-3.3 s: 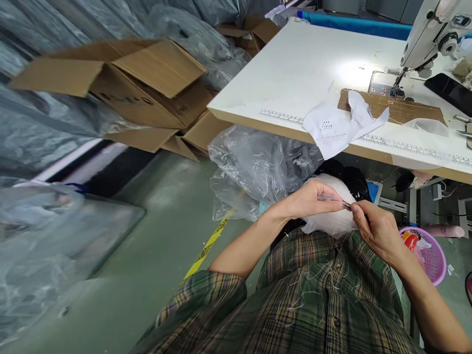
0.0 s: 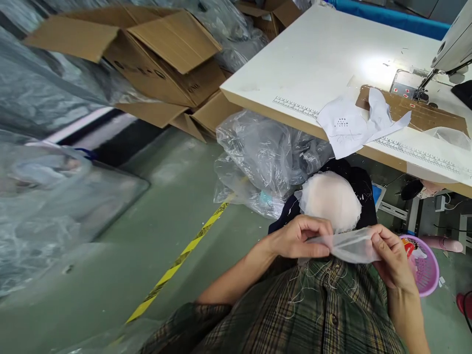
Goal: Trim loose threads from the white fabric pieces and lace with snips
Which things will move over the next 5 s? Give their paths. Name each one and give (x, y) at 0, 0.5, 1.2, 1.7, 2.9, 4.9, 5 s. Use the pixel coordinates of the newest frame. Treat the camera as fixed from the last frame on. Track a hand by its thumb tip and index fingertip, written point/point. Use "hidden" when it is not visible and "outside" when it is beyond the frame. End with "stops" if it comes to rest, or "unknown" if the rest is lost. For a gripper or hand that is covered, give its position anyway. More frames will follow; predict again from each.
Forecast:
stack of white fabric pieces: (331, 202) (331, 202) (331, 202) (331, 202) (325, 196) (325, 215) (322, 211)
sheer white fabric piece: (351, 246) (335, 206) hidden hidden hidden hidden hidden
sheer white fabric piece: (446, 146) (446, 146) (446, 146) (416, 191) hidden hidden hidden
left hand: (331, 256)/(328, 254) (342, 187)/(333, 196) (344, 196)/(351, 190) (363, 217)/(366, 196) (327, 195)/(306, 184) (329, 217)/(346, 197) (329, 212)/(343, 192)
right hand: (371, 234)/(363, 239) (359, 207)/(356, 214) outside (444, 202)/(427, 196) (333, 198)/(347, 181) (333, 217)/(329, 213) (333, 211)/(330, 214)

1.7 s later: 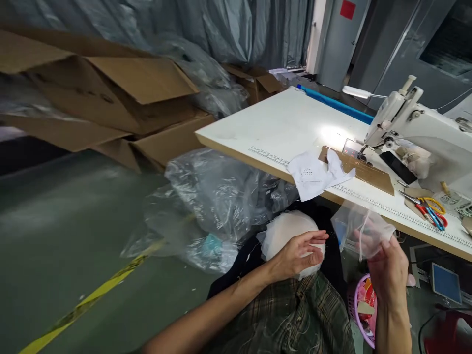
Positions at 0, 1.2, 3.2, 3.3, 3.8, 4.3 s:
stack of white fabric pieces: (292, 239) (291, 238) (289, 260) (286, 256) (277, 253) hidden
left hand: (324, 257)/(328, 235) (292, 238)/(272, 226) (293, 261)/(311, 238) (294, 255)/(308, 233) (284, 253)/(293, 253) unknown
right hand: (379, 236)/(370, 232) (299, 240)/(313, 221) (297, 261)/(293, 258) (297, 254)/(294, 259) (287, 258)/(289, 258) (322, 196)/(320, 179)

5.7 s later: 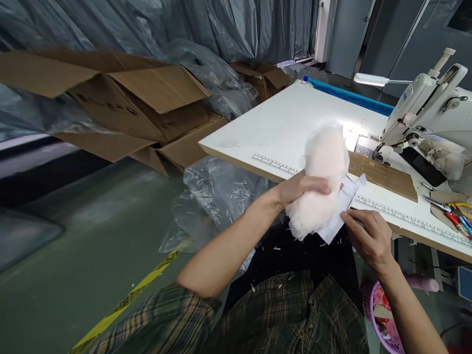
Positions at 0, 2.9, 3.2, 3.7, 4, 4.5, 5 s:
stack of white fabric pieces: (320, 182) (302, 261) (304, 257) (298, 246) (304, 246) stops
white printed paper: (341, 205) (302, 246) (303, 241) (294, 234) (298, 232) stops
rubber band: hidden hidden hidden hidden hidden (343, 249) (337, 237)
left hand: (332, 191)/(343, 186) (291, 237)/(316, 242) (319, 274)/(324, 246) (305, 239)/(314, 236) (309, 235)/(318, 236) (306, 229)/(314, 234) (307, 232)/(318, 231)
right hand: (349, 219)/(338, 213) (291, 260)/(301, 241) (295, 272)/(318, 226) outside unknown

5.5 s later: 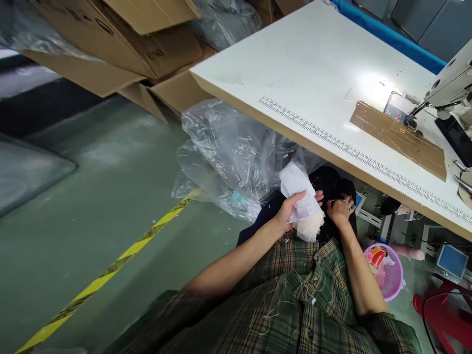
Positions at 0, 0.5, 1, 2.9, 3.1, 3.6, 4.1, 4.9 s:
stack of white fabric pieces: (302, 203) (304, 203) (308, 206) (303, 213) (294, 205) (293, 200) (316, 211) (315, 212)
white printed paper: (298, 190) (300, 191) (304, 195) (302, 208) (291, 196) (289, 191) (321, 197) (317, 200)
rubber band: (339, 205) outside (381, 221) (307, 217) (299, 211) (297, 210) hidden hidden
left hand: (306, 192)/(319, 190) (307, 190)/(320, 193) (314, 196)/(322, 198) (311, 235)/(321, 219) (310, 208)/(312, 208) (312, 214)/(306, 208) (322, 230)/(313, 209) (281, 184)/(283, 188)
right hand: (330, 201)/(330, 200) (461, 180)/(459, 187) (366, 213)/(365, 190) (297, 243)/(314, 199) (304, 229)/(314, 208) (305, 231)/(313, 244) (317, 207)/(311, 201) (313, 208)/(314, 201)

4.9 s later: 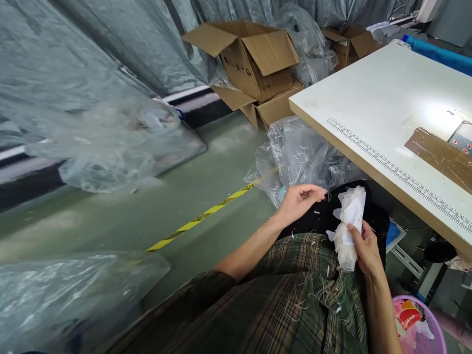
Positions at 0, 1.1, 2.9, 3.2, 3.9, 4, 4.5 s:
blue thread snips: outside outside outside outside outside outside (427, 246)
stack of white fabric pieces: (349, 227) (348, 106) (348, 88) stops
white printed paper: (353, 215) (347, 89) (352, 76) stops
long white lace strip: hidden hidden (453, 44) (437, 88) (410, 164) (410, 164) (411, 176)
left hand: (326, 191)/(326, 195) (360, 134)/(367, 103) unknown
right hand: (348, 222)/(350, 216) (458, 196)/(455, 183) outside/(466, 193) outside unknown

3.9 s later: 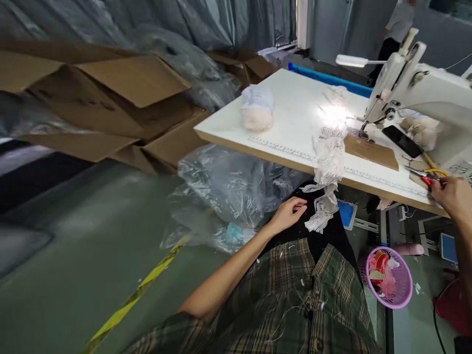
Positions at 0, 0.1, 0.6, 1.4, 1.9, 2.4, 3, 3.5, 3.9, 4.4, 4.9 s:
blue thread snips: (441, 181) (442, 181) (349, 197) (349, 122) (327, 212) (321, 212) (310, 216) (301, 219) (301, 220) (326, 207) (326, 208)
long white lace strip: (330, 152) (330, 152) (327, 160) (322, 132) (322, 137) (322, 138) (321, 146) (321, 144) (322, 138) (322, 138) (320, 143)
small white lace piece: hidden hidden (319, 250) (317, 211) (296, 210) (305, 215) (290, 232) (291, 233) (290, 233) (286, 234) (286, 234)
left hand: (305, 205)/(308, 204) (310, 209)/(312, 207) (314, 255)/(310, 253) (321, 220)/(325, 220) (295, 212)/(297, 211) (300, 218)/(302, 204) (299, 224)/(300, 218) (302, 223)/(301, 226) (300, 220)/(300, 226) (301, 218)/(301, 213) (316, 204)/(314, 199)

